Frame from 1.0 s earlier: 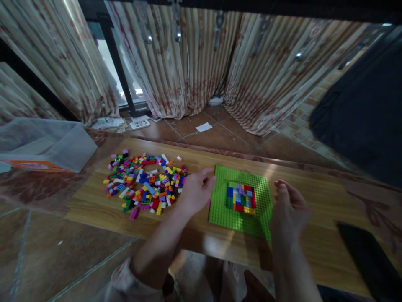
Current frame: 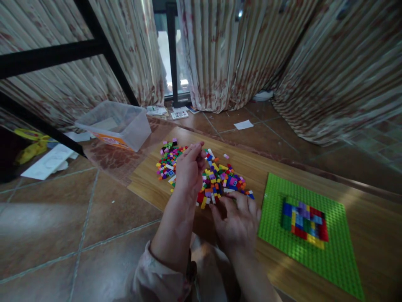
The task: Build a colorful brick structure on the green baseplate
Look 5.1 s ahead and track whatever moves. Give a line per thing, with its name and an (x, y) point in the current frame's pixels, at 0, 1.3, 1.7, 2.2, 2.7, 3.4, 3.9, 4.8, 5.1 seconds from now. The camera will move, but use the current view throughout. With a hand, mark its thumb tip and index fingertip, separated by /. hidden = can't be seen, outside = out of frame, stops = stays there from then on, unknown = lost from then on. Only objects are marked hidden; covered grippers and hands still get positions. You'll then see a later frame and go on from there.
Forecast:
long red brick: hidden (269, 193) (269, 191) (282, 200) (301, 206) (330, 236) (317, 233) (322, 231) (320, 231)
small blue brick: hidden (263, 192) (263, 190) (256, 189) (259, 199) hidden hidden hidden hidden
left hand: (204, 144)/(205, 144) (275, 203)/(277, 187) (280, 201)/(277, 195) (265, 198)/(270, 196) (256, 199)/(267, 204) (261, 194)/(270, 195) (306, 239)/(315, 236) (327, 256)/(329, 240) (327, 254)/(323, 234)
right hand: (214, 204)/(220, 199) (273, 204)/(269, 197) (278, 206)/(270, 199) (291, 210)/(285, 204) (310, 215)/(308, 209) (334, 226)/(329, 220) (324, 219)/(323, 219) (330, 228)/(322, 226) (331, 227)/(321, 225)

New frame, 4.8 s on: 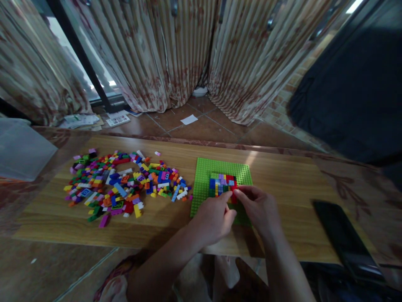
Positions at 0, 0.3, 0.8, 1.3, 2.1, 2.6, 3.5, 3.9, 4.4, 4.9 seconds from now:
left hand: (234, 212)/(237, 198) (234, 210)/(234, 196) (232, 212)/(237, 200) (234, 214)/(240, 199) (238, 207)/(240, 196) (238, 208)/(247, 200) (237, 210)/(246, 204) (235, 209)/(244, 204) (227, 199)/(227, 189) (212, 183)/(211, 176)
right hand: (235, 189)/(235, 189) (237, 189)/(235, 189) (233, 205)/(231, 186) (237, 198)/(232, 192) (238, 195)/(238, 194) (235, 191)/(234, 192) (235, 191)/(236, 193) (234, 191)/(236, 195) (237, 188)/(239, 193) (256, 181)/(253, 190)

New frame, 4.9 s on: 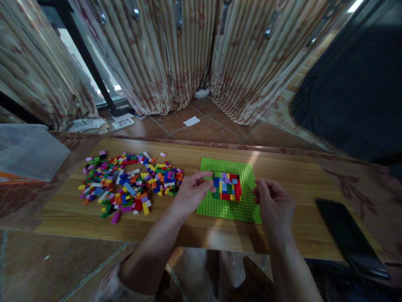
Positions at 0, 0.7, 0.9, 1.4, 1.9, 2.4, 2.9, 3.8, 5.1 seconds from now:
small magenta brick: (195, 196) (195, 196) (194, 197) (203, 189) (244, 187) (242, 197) stops
left hand: (216, 182)/(215, 175) (149, 157)/(150, 154) (144, 157)/(146, 154) (145, 157)/(147, 153) (168, 159)/(168, 156) (178, 163)/(176, 159) (175, 163)/(174, 159) (175, 162)/(174, 159) (151, 160)/(153, 156)
right hand: (258, 179)/(255, 188) (194, 199)/(191, 197) (194, 199)/(193, 196) (202, 193)/(201, 189) (243, 186)/(244, 183) (241, 196)/(239, 196) (242, 192)/(241, 193) (237, 193)/(239, 194) (187, 201)/(187, 200)

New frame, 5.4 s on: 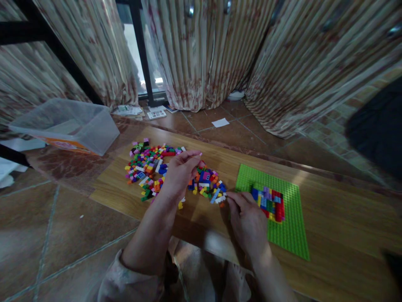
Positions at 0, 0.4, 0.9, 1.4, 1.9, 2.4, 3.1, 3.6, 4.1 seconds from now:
small pale lavender brick: hidden (227, 194) (247, 195) (254, 195) (261, 196) (293, 204) (298, 222) (285, 220) (283, 219)
left hand: (203, 157)/(203, 154) (208, 159)/(206, 155) (251, 199)/(250, 200) (266, 200)/(258, 201) (265, 199)/(257, 196) (269, 199)/(259, 196) (268, 212)/(269, 215) (261, 211)/(264, 216) (254, 210)/(259, 209)
right hand: (232, 199)/(225, 195) (231, 196)/(226, 196) (249, 199)/(244, 194) (251, 202)/(249, 189) (260, 202)/(259, 195) (302, 207)/(296, 203) (297, 221)/(291, 221) (286, 220)/(284, 219) (284, 219)/(283, 219)

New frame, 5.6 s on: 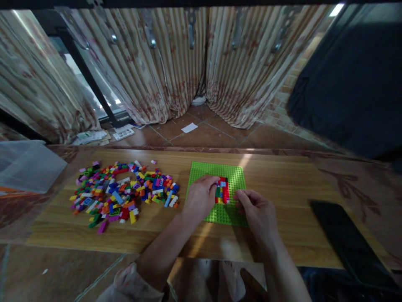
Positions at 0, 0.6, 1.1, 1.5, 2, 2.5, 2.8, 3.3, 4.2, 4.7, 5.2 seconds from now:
small pale lavender brick: hidden hidden hidden hidden hidden (231, 189) (228, 188) (221, 189) hidden hidden hidden
left hand: (215, 186)/(222, 183) (218, 187)/(224, 185) (218, 186)/(224, 188) (218, 187)/(226, 186) (218, 185)/(223, 182) (223, 188)/(228, 184) (227, 189)/(225, 183) (222, 191)/(221, 189) (211, 180)/(215, 181) (210, 181)/(215, 178) (208, 187)/(214, 178)
right hand: (237, 191)/(234, 196) (236, 191)/(231, 195) (234, 191)/(230, 196) (234, 192)/(229, 197) (234, 192)/(229, 195) (234, 193)/(230, 186) (228, 193)/(224, 190) (220, 195)/(219, 192) (230, 192)/(227, 192) (226, 194)/(224, 191) (226, 194)/(224, 192)

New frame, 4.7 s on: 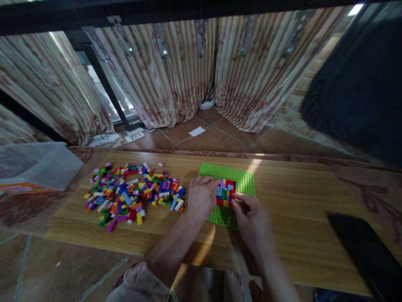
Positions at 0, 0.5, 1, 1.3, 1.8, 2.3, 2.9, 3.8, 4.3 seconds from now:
narrow white brick: (179, 205) (179, 205) (179, 205) (179, 205) (179, 205) (181, 202) (210, 194) (227, 196) (227, 196)
left hand: (217, 186)/(222, 184) (215, 192)/(222, 183) (190, 185)/(195, 170) (165, 173)/(169, 163) (159, 173)/(164, 165) (168, 175)/(173, 169) (209, 199)/(215, 194) (216, 201)/(222, 195) (221, 207)/(230, 201)
right hand: (234, 200)/(231, 197) (234, 200)/(231, 198) (233, 201)/(232, 198) (236, 207)/(235, 203) (187, 211)/(189, 205) (180, 207)/(177, 194) (208, 205)/(212, 185) (228, 202)/(229, 183) (227, 200)/(226, 189)

